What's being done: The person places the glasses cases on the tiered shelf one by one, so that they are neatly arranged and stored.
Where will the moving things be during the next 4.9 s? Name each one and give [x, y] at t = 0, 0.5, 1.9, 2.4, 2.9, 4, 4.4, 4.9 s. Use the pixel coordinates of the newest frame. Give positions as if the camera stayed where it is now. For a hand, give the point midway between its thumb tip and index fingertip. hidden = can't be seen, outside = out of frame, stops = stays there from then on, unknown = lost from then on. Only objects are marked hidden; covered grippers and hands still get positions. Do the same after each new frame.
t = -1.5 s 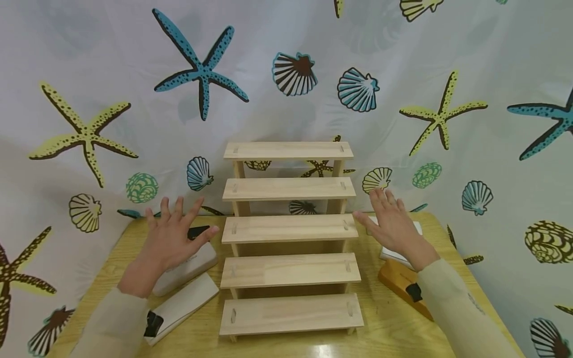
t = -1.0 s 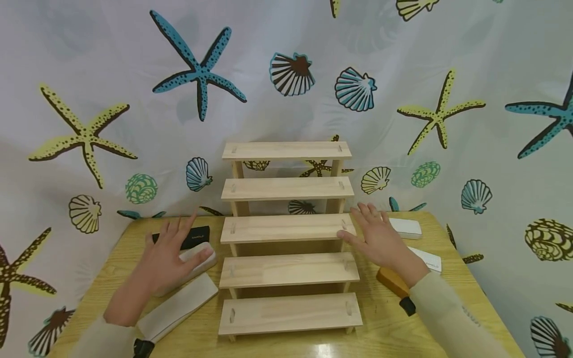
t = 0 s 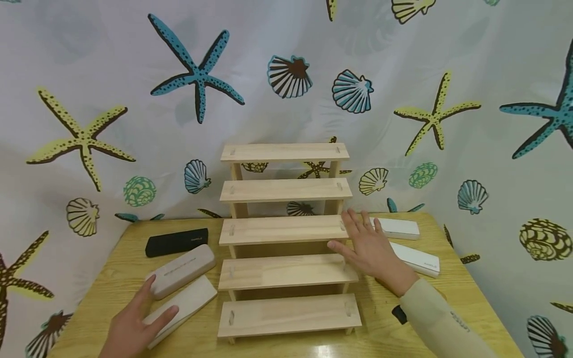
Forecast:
white rectangular glasses case: [180, 308] [178, 308] [168, 305] [160, 278] [176, 234] [250, 162] [270, 153] [291, 150]
left hand: [163, 277] [161, 290] [156, 297] [147, 273] [161, 235] [226, 169] [244, 160] [264, 157]

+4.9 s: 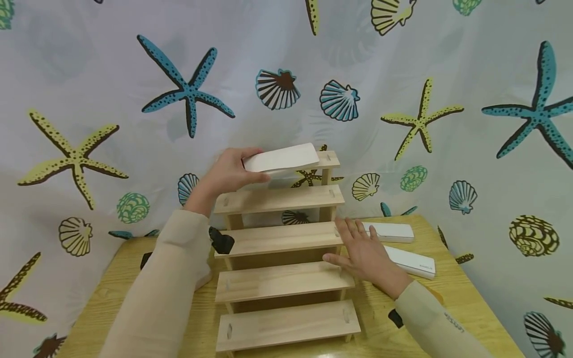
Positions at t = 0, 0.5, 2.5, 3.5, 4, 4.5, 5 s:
white rectangular glasses case: [281, 159] [295, 159] [307, 155] stops
left hand: [256, 167] [267, 165] [279, 156] [240, 159] [194, 200] [173, 231] [163, 256]

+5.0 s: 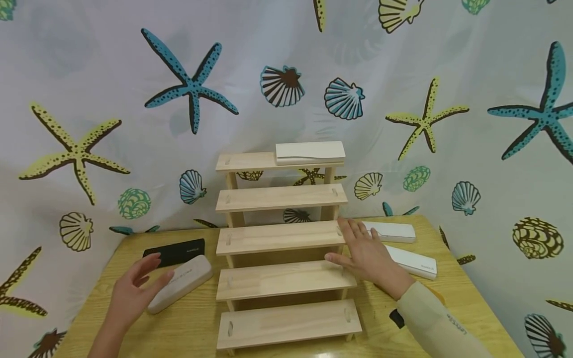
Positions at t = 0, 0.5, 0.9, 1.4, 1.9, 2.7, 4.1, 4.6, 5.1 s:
pale pink rounded glasses case: [180, 281] [180, 281] [178, 283] [179, 282] [177, 282] [167, 283] [160, 211] [177, 186] [195, 172]
left hand: [164, 252] [157, 266] [159, 274] [162, 276] [162, 277] [150, 273] [140, 209] [156, 189] [174, 177]

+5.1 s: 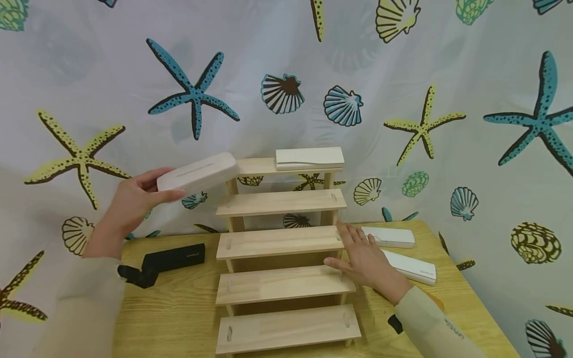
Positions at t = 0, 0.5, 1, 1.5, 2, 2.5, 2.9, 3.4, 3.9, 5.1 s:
pale pink rounded glasses case: [198, 175] [206, 173] [219, 168] [230, 165] [234, 164] [239, 163] stops
left hand: [175, 181] [184, 177] [197, 171] [206, 166] [210, 160] [218, 160] [219, 160] [220, 160] [221, 159] [169, 191]

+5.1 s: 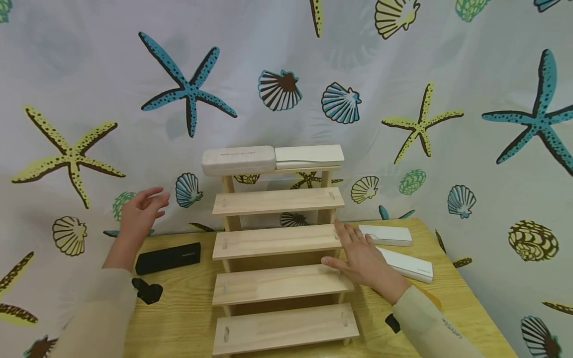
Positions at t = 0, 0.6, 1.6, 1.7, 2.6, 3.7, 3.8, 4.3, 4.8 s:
black glasses case: [168, 259] [168, 259] [168, 259] [170, 258] [171, 260] [171, 266] [170, 266] [165, 261] [147, 247]
left hand: [164, 189] [154, 218] [151, 237] [152, 238] [158, 251] [161, 262] [161, 263] [157, 255] [141, 242]

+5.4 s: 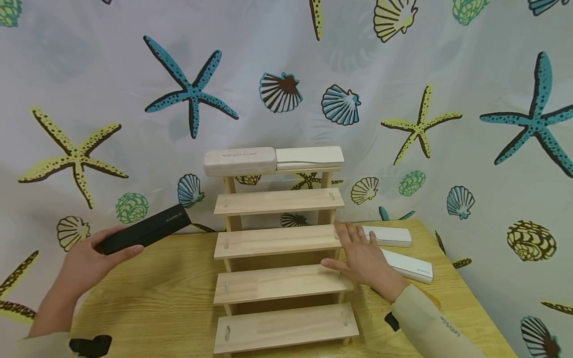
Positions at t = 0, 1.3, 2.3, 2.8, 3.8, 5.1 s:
black glasses case: [143, 232] [178, 209] [203, 199] [214, 197] [237, 196] [245, 197]
left hand: [135, 231] [163, 212] [187, 203] [197, 200] [219, 198] [226, 197]

